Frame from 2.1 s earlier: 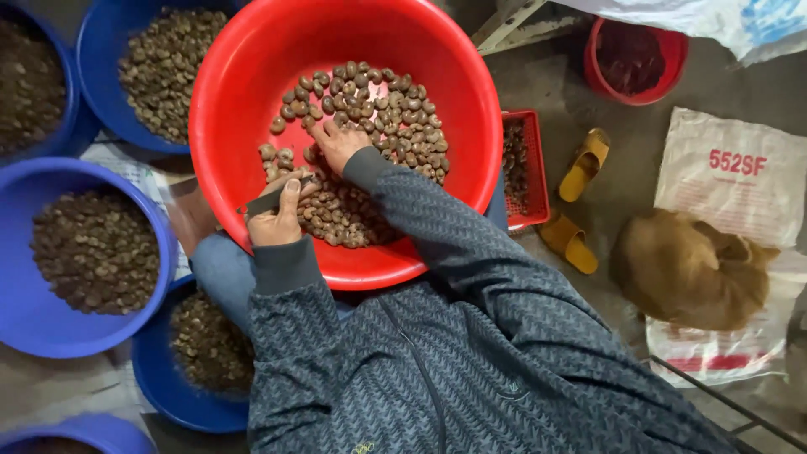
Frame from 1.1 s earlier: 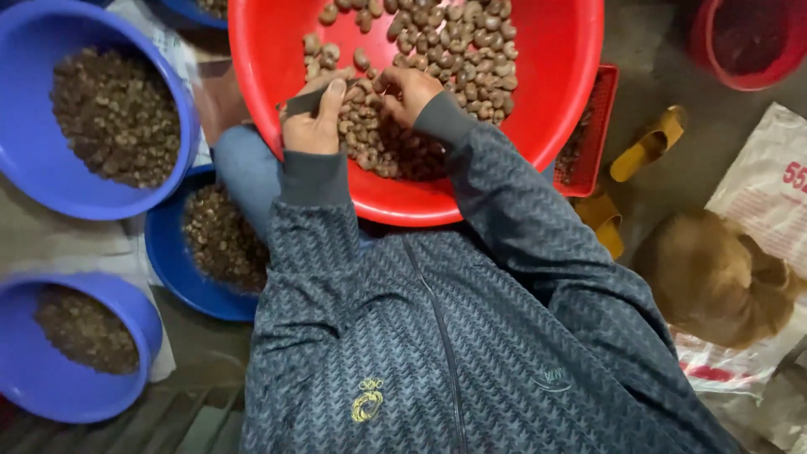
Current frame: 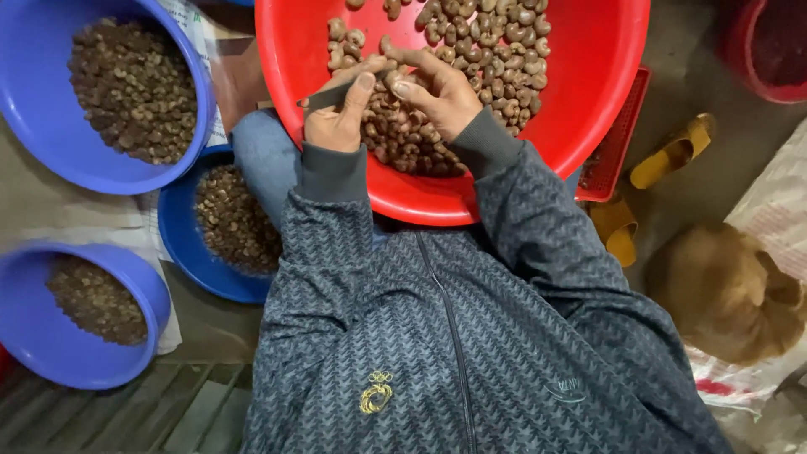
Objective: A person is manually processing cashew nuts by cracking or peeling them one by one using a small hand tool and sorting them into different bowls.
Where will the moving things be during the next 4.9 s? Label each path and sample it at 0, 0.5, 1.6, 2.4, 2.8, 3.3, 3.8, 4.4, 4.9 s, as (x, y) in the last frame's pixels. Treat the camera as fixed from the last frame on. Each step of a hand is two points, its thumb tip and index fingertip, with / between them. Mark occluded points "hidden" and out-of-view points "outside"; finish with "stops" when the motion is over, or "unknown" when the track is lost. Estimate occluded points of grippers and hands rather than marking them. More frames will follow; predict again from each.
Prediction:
cashew nut: (392, 79) (402, 82) (399, 84) (401, 85) (399, 84) (399, 83) (488, 61) (675, 78) hidden
left hand: (368, 80)/(377, 66) (379, 91)/(387, 75) (386, 92)/(391, 76) (379, 90)/(382, 76) (380, 91)/(384, 75) (381, 94)/(383, 73) (361, 81)/(368, 69) (364, 85)/(369, 75) (368, 92)/(370, 79)
right hand: (396, 86)/(389, 48) (399, 96)/(396, 53) (392, 98)/(404, 65) (382, 95)/(414, 69) (392, 97)/(420, 60) (406, 83)/(395, 73) (492, 69)/(491, 43) (653, 67)/(676, 45) (466, 73)/(471, 50)

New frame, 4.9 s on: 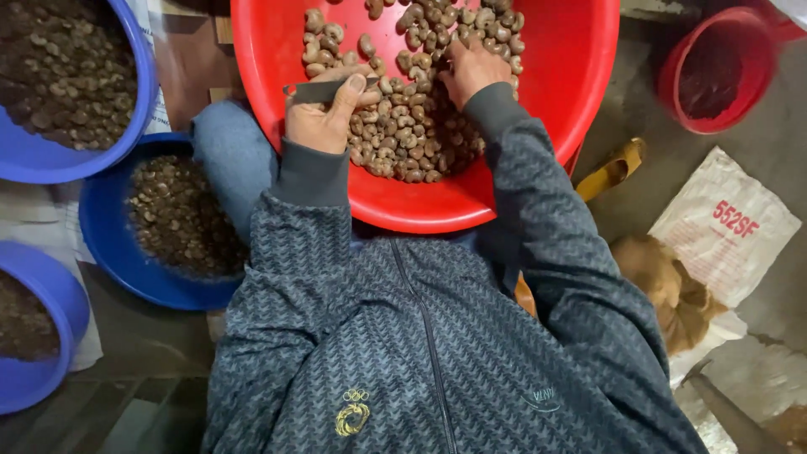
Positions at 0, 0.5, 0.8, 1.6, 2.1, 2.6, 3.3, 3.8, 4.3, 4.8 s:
small metal knife: (328, 90) (334, 90) (338, 96) (341, 95) (338, 95) (339, 96) (342, 99) (346, 98) (319, 87) (320, 86)
cashew nut: hidden (408, 76) (394, 84) (390, 87) (387, 85) (387, 82) (388, 86) (394, 88) (501, 78) hidden
left hand: (358, 83)/(361, 70) (367, 85)/(373, 71) (371, 90)/(379, 76) (371, 92)/(378, 79) (367, 90)/(371, 74) (371, 92)/(375, 77) (378, 96)/(381, 81) (380, 98)/(385, 82) (348, 77)/(354, 63) (349, 74)/(355, 63)
right hand: (450, 74)/(456, 51) (415, 87)/(417, 74) (397, 94)/(402, 73) (386, 99)/(397, 77) (388, 96)/(397, 79) (386, 98)/(397, 71) (388, 95)/(386, 80) (393, 98)/(394, 72) (504, 84)/(518, 53) (633, 115)/(662, 96)

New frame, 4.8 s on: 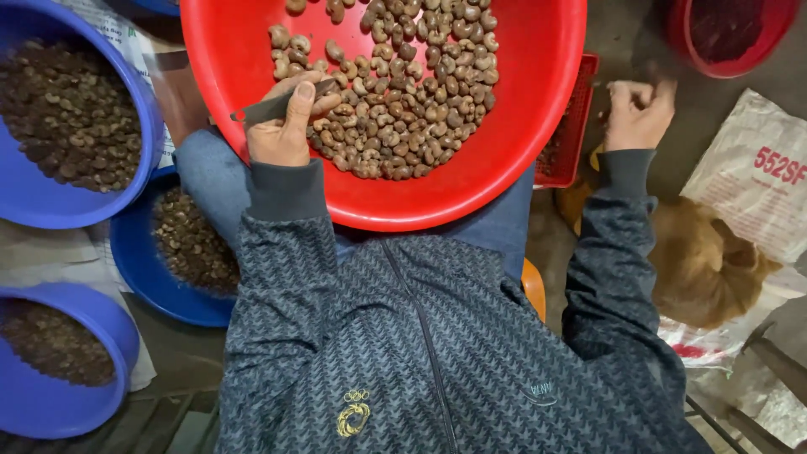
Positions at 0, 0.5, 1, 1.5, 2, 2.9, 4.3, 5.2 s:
small metal knife: (281, 106) (287, 110) (290, 110) (309, 119) stops
cashew nut: hidden hidden (427, 46) (368, 84) (365, 93) (368, 98) (361, 91) (365, 84)
left hand: (307, 89)/(314, 77) (312, 97)/(319, 82) (318, 99)/(324, 84) (341, 112)/(349, 96) (346, 115)/(353, 99) (342, 112)/(347, 94) stops
right hand: (620, 84)/(650, 60) (469, 38)/(479, 18) (431, 53)/(439, 34) (372, 101)/(367, 69) (365, 111)/(367, 82) (364, 113)/(378, 91) (368, 110)/(375, 91) (383, 94)/(370, 83)

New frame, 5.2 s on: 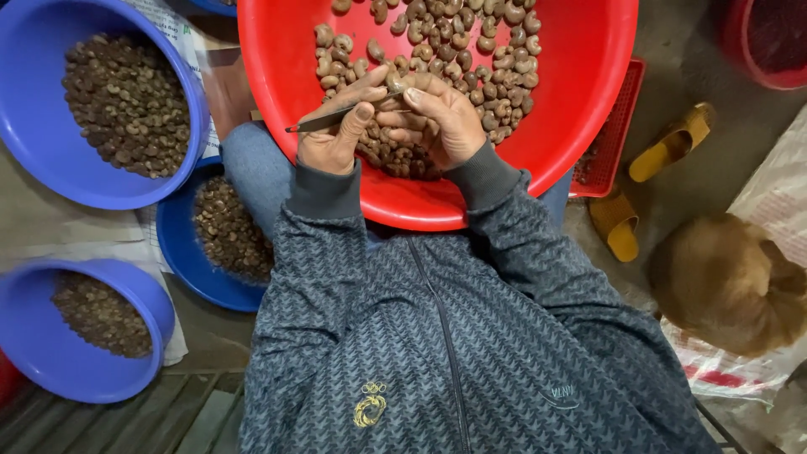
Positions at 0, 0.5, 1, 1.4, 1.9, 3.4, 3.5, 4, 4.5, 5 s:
small metal knife: (337, 116) (331, 109) (343, 123) (343, 122) (320, 108) (333, 104) (331, 106) (360, 133) (363, 139) (360, 140)
cashew nut: (396, 83) (395, 89) (397, 88) (395, 91) (416, 91) hidden hidden hidden hidden hidden
cashew nut: hidden hidden hidden hidden hidden hidden hidden (423, 116) (410, 105) (414, 112)
left hand: (370, 112)/(378, 94) (366, 102)/(370, 84) (386, 115)/(388, 94) (386, 116)/(389, 97) (351, 97)/(354, 81) (363, 101)/(370, 79) (361, 103)/(370, 85) (394, 132)/(399, 116) stops
right hand: (414, 94)/(401, 83) (407, 102)/(403, 81) (400, 105)/(398, 73) (401, 104)/(387, 82) (442, 91)/(428, 69) (512, 96)/(516, 89) (509, 101)/(511, 89) (434, 116)/(423, 106) (411, 127)/(407, 85) (413, 133)/(405, 97)

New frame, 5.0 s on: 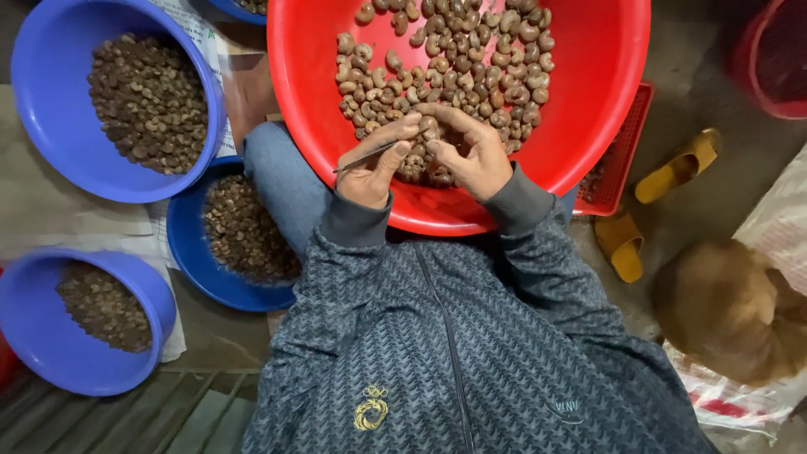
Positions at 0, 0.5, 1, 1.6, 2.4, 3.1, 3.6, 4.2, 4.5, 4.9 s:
cashew nut: (429, 127) (422, 127) (421, 131) (416, 129) (424, 129) (668, 114) hidden hidden hidden hidden
left hand: (409, 144)/(415, 129) (403, 144)/(412, 127) (404, 141)/(411, 126) (402, 140)/(409, 127) (409, 143)/(415, 129) (397, 141)/(401, 126) (395, 140)/(399, 126) (399, 142)/(404, 128) (410, 146)/(415, 130) (412, 148)/(421, 135)
right hand: (426, 147)/(420, 111) (422, 142)/(420, 103) (416, 144)/(419, 104) (412, 143)/(419, 104) (426, 139)/(420, 112) (656, 126)/(669, 100) (582, 92)/(588, 68) (481, 119)/(487, 105) (445, 140)/(445, 119) (435, 148)/(437, 127)

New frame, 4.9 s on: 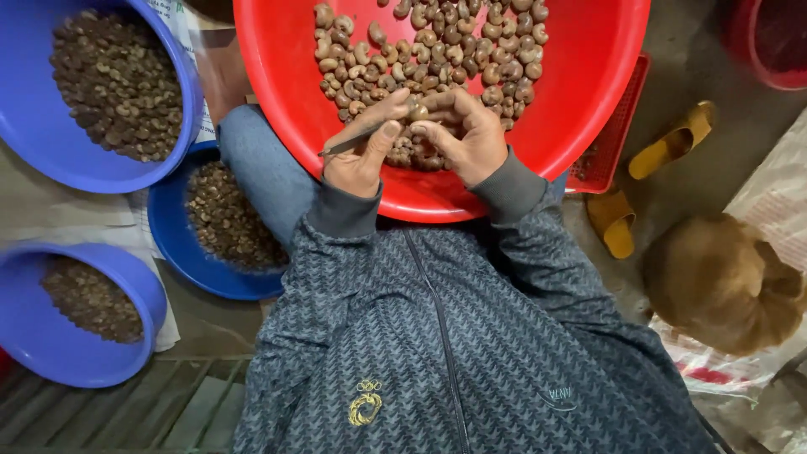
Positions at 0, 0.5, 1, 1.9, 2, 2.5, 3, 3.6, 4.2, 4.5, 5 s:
cashew nut: (417, 112) (414, 114) (417, 109) (418, 113) (418, 112) (422, 112) (430, 112) (655, 103) hidden hidden hidden
right hand: (421, 125)/(423, 102) (416, 130)/(422, 107) (420, 128)/(425, 108) (415, 127)/(417, 97) (413, 127)/(415, 97) (417, 126)/(416, 99) (431, 124)/(424, 101) (647, 100)/(654, 86) (525, 81)/(529, 64) (516, 75)/(517, 58) (514, 101)/(515, 69)

